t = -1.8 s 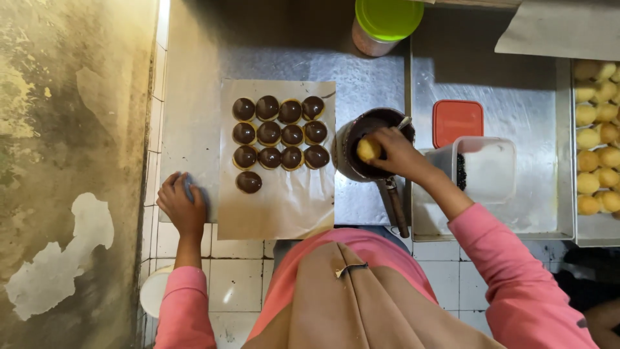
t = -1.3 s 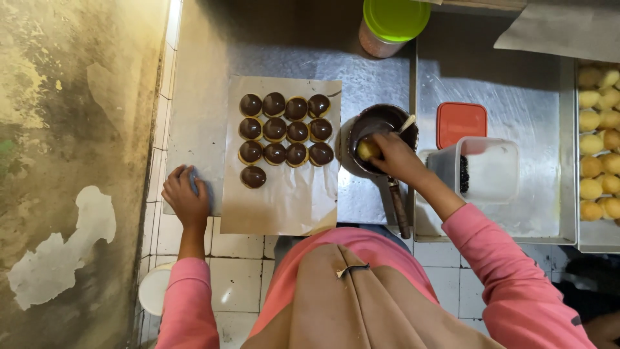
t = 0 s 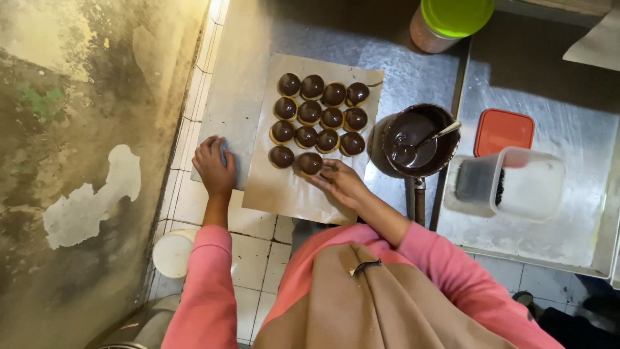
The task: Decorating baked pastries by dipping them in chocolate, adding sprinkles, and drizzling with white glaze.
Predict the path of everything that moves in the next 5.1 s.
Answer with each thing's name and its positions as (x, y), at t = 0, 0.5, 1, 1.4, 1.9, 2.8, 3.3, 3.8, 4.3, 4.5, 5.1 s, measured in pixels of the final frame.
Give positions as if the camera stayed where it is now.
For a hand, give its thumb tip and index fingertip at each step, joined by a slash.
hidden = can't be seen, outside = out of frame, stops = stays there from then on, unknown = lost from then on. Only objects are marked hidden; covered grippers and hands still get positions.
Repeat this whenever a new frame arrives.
pinch of dark chocolate sprinkles: hidden hidden hidden hidden (499, 186) (447, 101) (378, 86) (379, 87) (352, 87) (350, 87) (334, 82)
right hand: (325, 169)/(321, 161) (322, 172)/(318, 163) (506, 173)/(506, 169) (466, 186)/(471, 184) (490, 174)/(484, 179) (447, 88)/(439, 98) (372, 79)/(366, 84) (373, 82)/(368, 84) (353, 84)/(346, 85) (352, 86)/(346, 87) (332, 74)/(324, 78)

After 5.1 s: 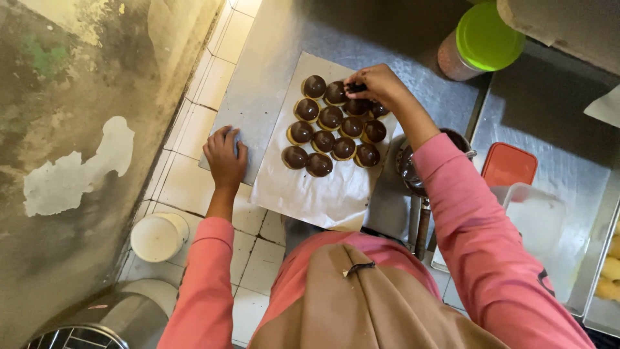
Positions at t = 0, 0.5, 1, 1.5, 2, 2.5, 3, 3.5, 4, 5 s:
pinch of dark chocolate sprinkles: (356, 87) (353, 84) (342, 81) (329, 80) (354, 81) (344, 83) (318, 98) (320, 99) (342, 103) hidden
right hand: (356, 79)/(347, 82) (350, 82)/(347, 82) (339, 69)/(333, 74) (326, 78)/(323, 76) (353, 77)/(347, 79) (344, 78)/(336, 80) (316, 98)/(311, 98) (321, 100)/(316, 99) (343, 104)/(336, 103) (361, 113)/(355, 108)

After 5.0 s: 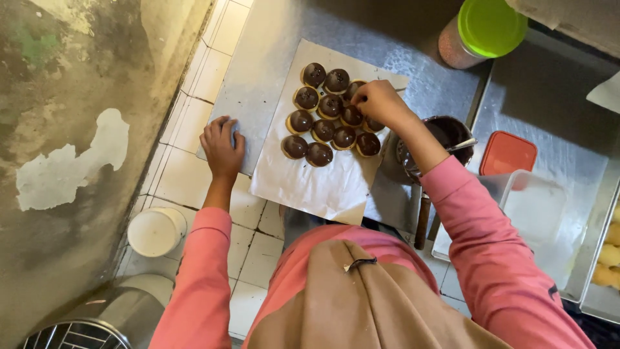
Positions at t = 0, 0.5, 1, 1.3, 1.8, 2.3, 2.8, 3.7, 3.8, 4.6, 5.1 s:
pinch of dark chocolate sprinkles: hidden hidden hidden hidden hidden hidden (510, 200) (457, 157) (427, 147) (388, 135) (387, 132)
right hand: (361, 105)/(354, 100) (364, 106)/(357, 101) (384, 109)/(377, 105) (390, 107)/(385, 102) (497, 203)/(506, 194) (461, 208)/(465, 201) (503, 189)/(496, 193) (460, 145)/(450, 152) (428, 134)/(419, 141) (390, 130)/(382, 134) (388, 131)/(382, 129)

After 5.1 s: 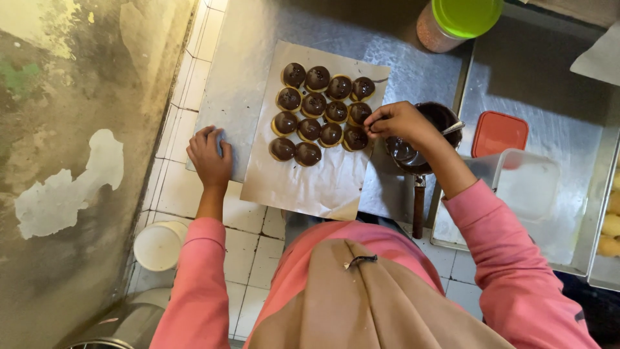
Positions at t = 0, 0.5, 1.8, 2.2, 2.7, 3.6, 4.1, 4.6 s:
pinch of dark chocolate sprinkles: (373, 128) (343, 127) (320, 122) (308, 118) (296, 112) (290, 138) (297, 142) (316, 144)
right hand: (374, 127)/(367, 125) (347, 129)/(339, 126) (321, 125)/(314, 121) (310, 112)/(303, 115) (295, 118)/(288, 112) (290, 143)/(284, 141) (295, 144)/(290, 142) (317, 149)/(310, 146)

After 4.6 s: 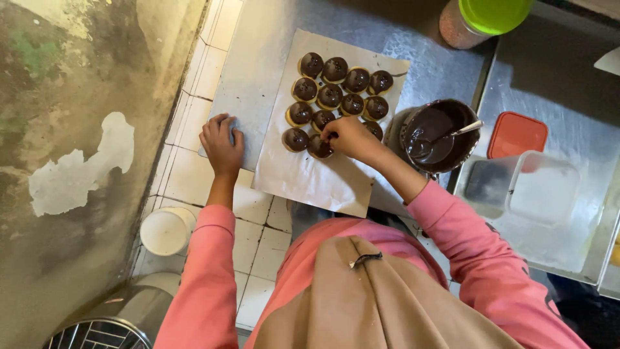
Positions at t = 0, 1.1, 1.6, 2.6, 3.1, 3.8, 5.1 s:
clear plastic sprinkle container: (528, 186) (528, 186) (528, 186) (524, 180) (531, 200) (546, 214) (525, 218)
red square lid: (517, 137) (517, 137) (517, 137) (518, 126) (518, 118) (586, 196) (518, 210)
left hand: (235, 130)/(233, 120) (236, 127)/(235, 115) (233, 127)/(232, 115) (489, 147)/(491, 141) (491, 132)/(488, 132) (589, 143)/(581, 155) (532, 183)/(522, 179)
right hand: (331, 142)/(324, 138) (389, 96)/(387, 89) (479, 93)/(470, 90) (491, 184)/(500, 190) (498, 197)/(504, 202) outside (549, 230)/(535, 243)

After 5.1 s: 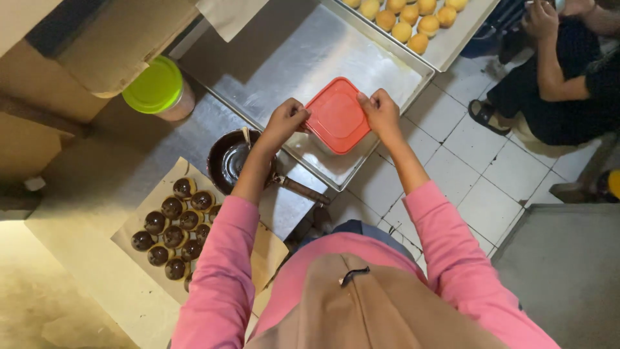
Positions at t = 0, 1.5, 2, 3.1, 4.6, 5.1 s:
piping bag of white glaze: hidden hidden outside (233, 325) outside (228, 342)
left hand: (307, 110)/(303, 114) (290, 235)/(290, 235) (265, 230)/(261, 233) outside outside outside
right hand: (361, 97)/(373, 109) (363, 185)/(356, 183) (435, 292)/(431, 286) (249, 298)/(238, 299) outside (202, 319)/(221, 331)

